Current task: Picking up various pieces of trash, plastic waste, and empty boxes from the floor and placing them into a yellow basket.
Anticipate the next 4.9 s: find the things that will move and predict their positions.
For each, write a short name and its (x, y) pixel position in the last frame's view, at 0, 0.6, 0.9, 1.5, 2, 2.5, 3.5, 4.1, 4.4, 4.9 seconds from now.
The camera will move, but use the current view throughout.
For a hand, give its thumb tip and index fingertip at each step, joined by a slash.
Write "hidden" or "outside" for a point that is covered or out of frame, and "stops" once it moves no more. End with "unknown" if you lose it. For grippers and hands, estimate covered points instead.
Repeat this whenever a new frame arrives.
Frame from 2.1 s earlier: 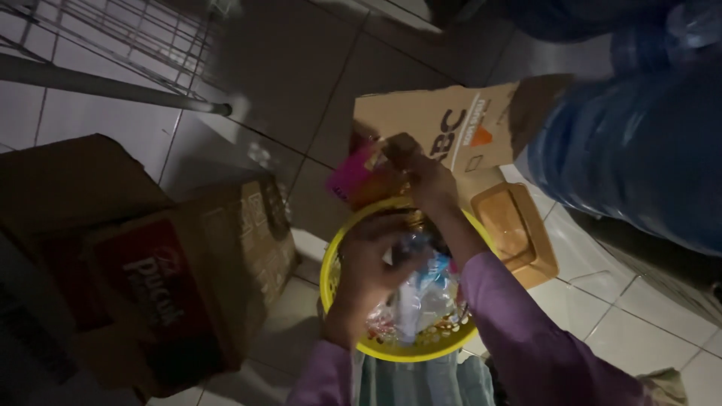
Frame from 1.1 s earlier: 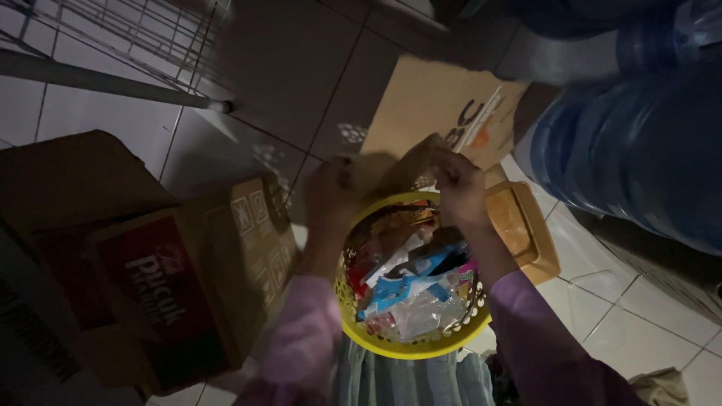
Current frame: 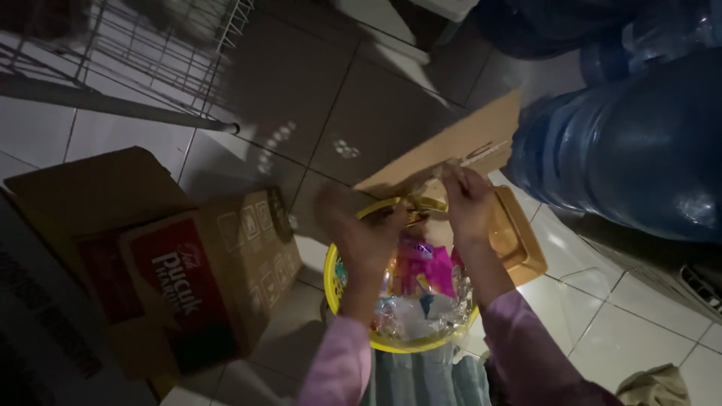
flat brown ABC cardboard piece: (457, 147) (467, 115) (443, 112) (345, 96) stops
left hand: (398, 203)/(337, 184) (400, 86)/(362, 65) (389, 77)/(350, 67) (394, 234)/(380, 194) (363, 264)/(394, 234) (365, 174)/(378, 140) (355, 79)/(346, 55) (334, 83)/(333, 69) (325, 85)/(317, 59) (303, 149)/(295, 142)
right hand: (446, 173)/(448, 172) (479, 205)/(479, 192) (485, 243)/(489, 217) (392, 297)/(402, 252) (398, 259)/(398, 243) (376, 174)/(365, 168) (361, 13)/outside (355, 15)/outside (348, 9)/outside (380, 181)/(380, 169)

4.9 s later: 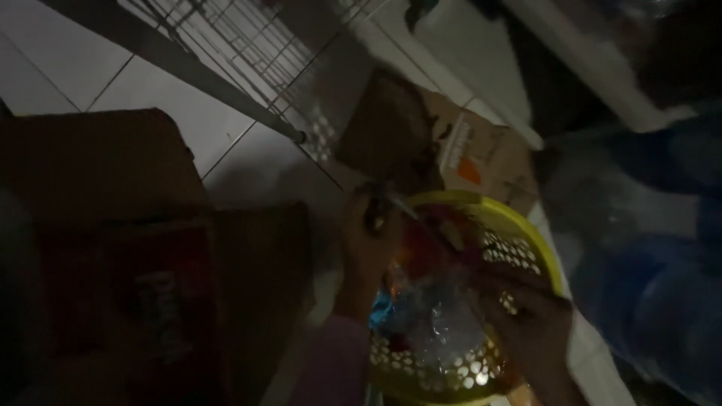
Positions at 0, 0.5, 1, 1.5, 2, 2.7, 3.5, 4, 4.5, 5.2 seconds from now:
yellow plastic basket: (457, 295) (457, 295) (457, 295) (457, 295) (457, 295) (457, 295) (480, 344) outside outside outside
left hand: (392, 207)/(384, 195) (454, 359)/(464, 344) (432, 308)/(433, 265) (418, 387)/(426, 370) (321, 392)/(322, 379) (304, 381)/(312, 370) (410, 377)/(417, 316) outside outside outside
right hand: (483, 288)/(487, 272) (513, 369)/(516, 353) (515, 390)/(513, 369) outside outside (325, 405)/(331, 381) outside/(492, 399) outside outside outside

